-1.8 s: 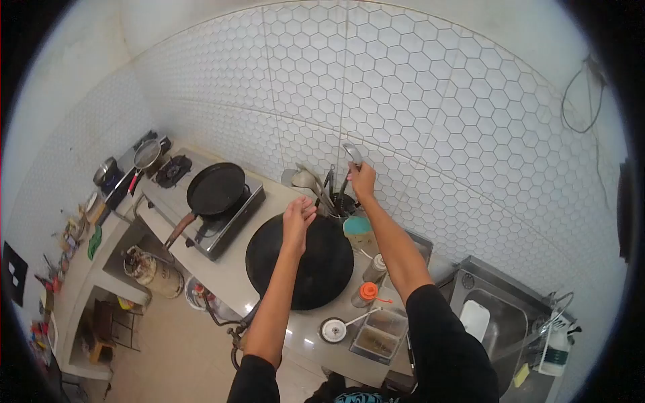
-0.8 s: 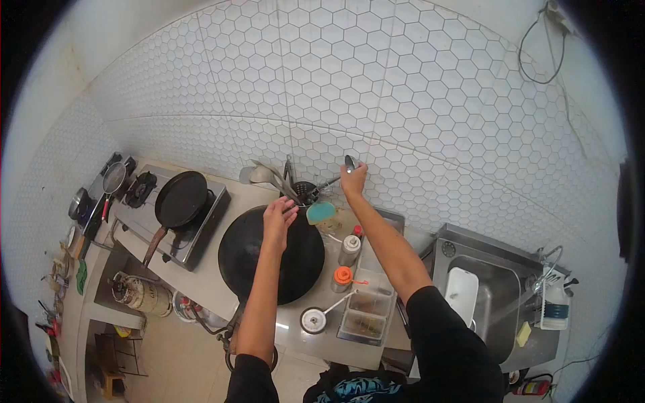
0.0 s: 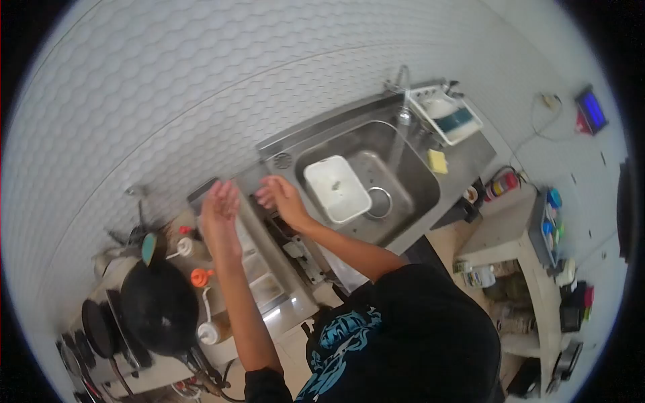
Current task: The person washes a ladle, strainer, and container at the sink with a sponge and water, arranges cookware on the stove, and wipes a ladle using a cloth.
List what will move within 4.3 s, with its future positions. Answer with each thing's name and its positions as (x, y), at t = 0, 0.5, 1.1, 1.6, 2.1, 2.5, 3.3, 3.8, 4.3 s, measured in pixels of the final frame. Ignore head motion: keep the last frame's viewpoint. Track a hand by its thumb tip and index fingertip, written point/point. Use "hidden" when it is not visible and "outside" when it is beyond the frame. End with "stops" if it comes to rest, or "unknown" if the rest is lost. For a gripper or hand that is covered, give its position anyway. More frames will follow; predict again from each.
small round mesh strainer: (377, 203) (387, 193) (383, 193) (401, 168) (409, 161) (416, 148) (419, 153) (407, 149) (409, 153)
left hand: (209, 195)/(219, 183) (378, 188)/(378, 189) (375, 220)/(369, 219) (388, 177)/(383, 178) (394, 172)/(386, 170) (399, 161)/(392, 158) (399, 164)/(393, 158) (399, 157)/(390, 147) (377, 164)/(380, 162)
right hand: (271, 182)/(263, 182) (392, 188)/(391, 189) (391, 194)/(389, 195) (404, 175)/(401, 176) (417, 111)/(413, 103) (400, 112)/(396, 107) (392, 149)/(390, 153) (385, 144)/(381, 147) (398, 143)/(393, 149)

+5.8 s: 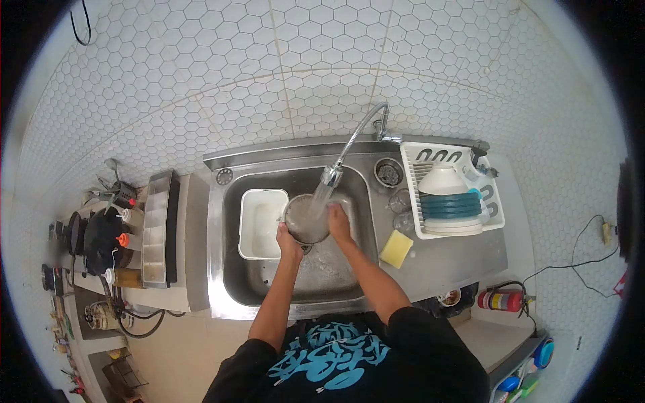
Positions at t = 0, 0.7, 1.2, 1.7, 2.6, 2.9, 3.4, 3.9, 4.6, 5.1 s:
small round mesh strainer: (307, 219) (335, 250) (338, 261) (296, 224) (324, 222) (294, 223) (303, 232) (289, 252) (271, 267) (229, 284)
left hand: (280, 223)/(288, 216) (293, 241)/(318, 241) (303, 253)/(315, 254) (271, 222)/(276, 217) (307, 212)/(310, 211) (274, 226)/(278, 222) (285, 228)/(287, 220) (269, 257)/(275, 247) (236, 296)/(234, 281) (197, 292)/(200, 286)
right hand: (326, 207)/(326, 203) (355, 244)/(348, 246) (364, 255)/(355, 256) (312, 206)/(308, 210) (339, 219)/(342, 211) (315, 211)/(314, 209) (400, 134)/(402, 128) (395, 131)/(399, 132) (289, 270)/(292, 274) (249, 287)/(252, 286)

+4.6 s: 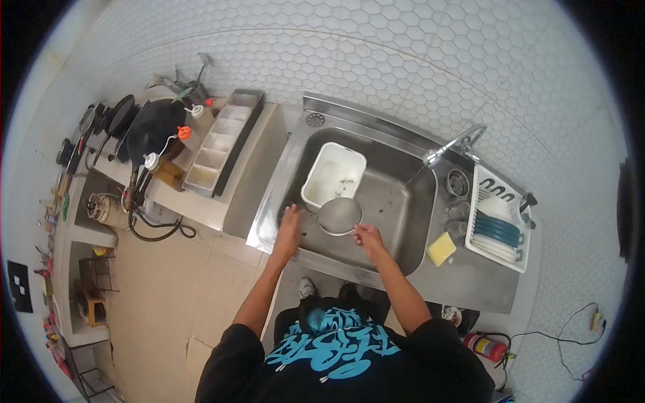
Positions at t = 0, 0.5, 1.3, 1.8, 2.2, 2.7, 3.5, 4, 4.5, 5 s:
small round mesh strainer: (340, 216) (292, 215) (293, 211) (300, 214) (358, 209) (360, 205) (346, 204) (352, 206) (359, 215) (365, 216)
left hand: (296, 228)/(303, 213) (252, 210)/(254, 207) (250, 203)/(264, 197) (244, 204)/(261, 198) (270, 207)/(288, 204) (284, 203)/(302, 205) (320, 202)/(327, 202) (313, 207)/(318, 208) (313, 215)/(314, 216) (335, 225)/(327, 221)
right hand: (355, 225)/(356, 230) (313, 225)/(315, 226) (314, 218)/(316, 219) (321, 216)/(320, 216) (374, 215)/(372, 218) (375, 218)/(375, 220) (375, 220)/(371, 220) (372, 218)/(369, 219) (378, 221)/(377, 221) (383, 226)/(380, 227)

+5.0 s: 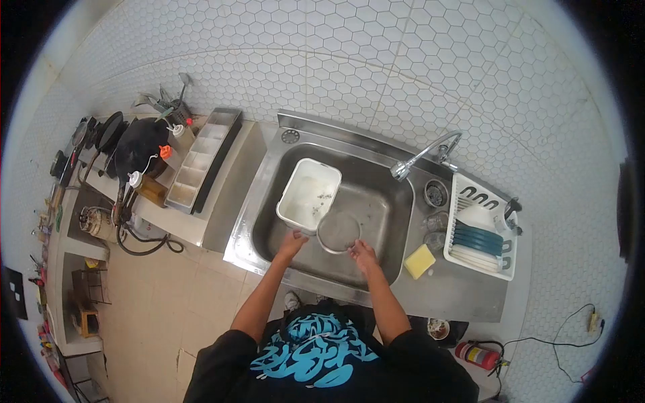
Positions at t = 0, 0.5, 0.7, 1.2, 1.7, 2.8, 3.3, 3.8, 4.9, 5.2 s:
small round mesh strainer: (339, 231) (342, 213) (324, 211) (304, 209) (364, 227) (112, 293) (66, 243) (61, 219) (68, 151) (78, 136)
left hand: (307, 241)/(300, 237) (317, 220)/(307, 217) (325, 222)/(314, 213) (301, 228)/(287, 206) (316, 235)/(324, 228) (109, 314)/(120, 315) (63, 260)/(70, 261) (56, 231)/(61, 232) (63, 160)/(62, 160) (71, 144)/(69, 142)
right hand: (357, 241)/(355, 241) (356, 228)/(355, 227) (342, 233)/(342, 227) (344, 230)/(342, 233) (367, 221)/(372, 227) (116, 306)/(122, 309) (67, 258)/(70, 261) (61, 221)/(63, 222) (67, 153)/(68, 151) (79, 139)/(81, 135)

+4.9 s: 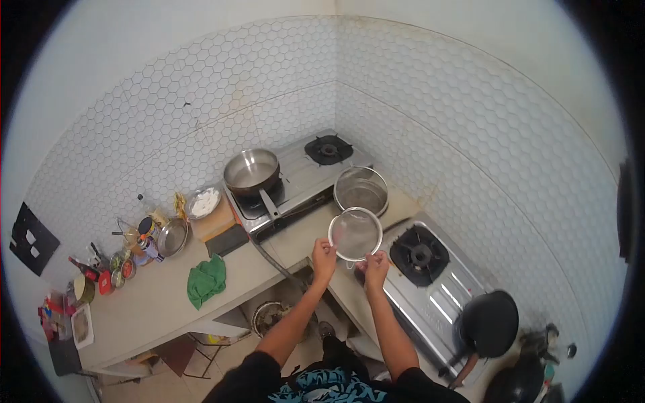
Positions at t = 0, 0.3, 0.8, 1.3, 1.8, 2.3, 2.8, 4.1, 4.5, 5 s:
small round mesh strainer: (356, 234) (362, 198) stops
green cloth: (207, 280) (207, 280) (207, 280) (207, 280) (193, 290) (162, 291) (184, 270) (170, 293) (155, 296) (186, 292)
left hand: (336, 247)/(329, 242) (348, 205)/(342, 194) (322, 236)/(320, 231) (192, 292)/(178, 286) (161, 294)/(158, 290) (159, 287)/(162, 273) (125, 280)/(134, 256) (165, 289)/(159, 281) (146, 291)/(150, 283) (172, 288)/(178, 281)
right hand: (367, 255)/(374, 253) (372, 213)/(379, 209) (350, 199)/(350, 195) (197, 283)/(191, 271) (191, 285)/(191, 281) (157, 289)/(157, 282) (178, 259)/(172, 265) (164, 274)/(152, 278) (173, 284)/(174, 291) (167, 285)/(168, 287)

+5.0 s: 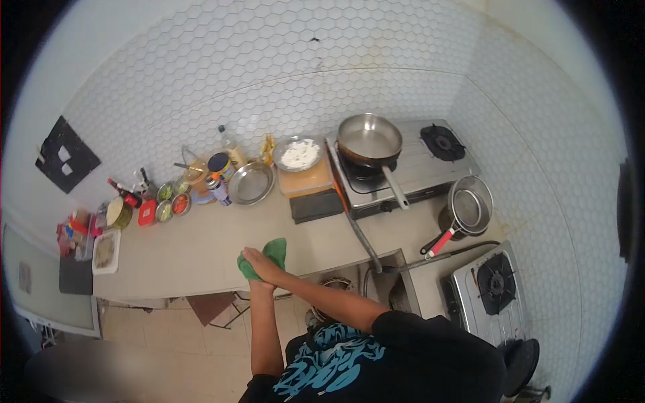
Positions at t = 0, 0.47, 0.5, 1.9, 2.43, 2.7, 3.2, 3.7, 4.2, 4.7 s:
green cloth: (264, 259) (254, 253) (257, 253) (262, 235) stops
left hand: (247, 250)/(258, 243) (248, 242)/(252, 240) (253, 243)/(257, 240) (365, 196)/(369, 196) (397, 196)/(404, 202) (398, 198)/(406, 201) (400, 201)/(411, 204) (338, 243)/(348, 243) (329, 247)/(331, 244) (306, 265)/(302, 259)
right hand: (247, 250)/(244, 249) (278, 283)/(275, 272) (279, 279)/(276, 267) (407, 211)/(406, 209) (402, 209)/(403, 211) (392, 215)/(396, 215) (382, 215)/(383, 215) (388, 207)/(393, 215) (388, 216)/(381, 222) (361, 239)/(359, 232)

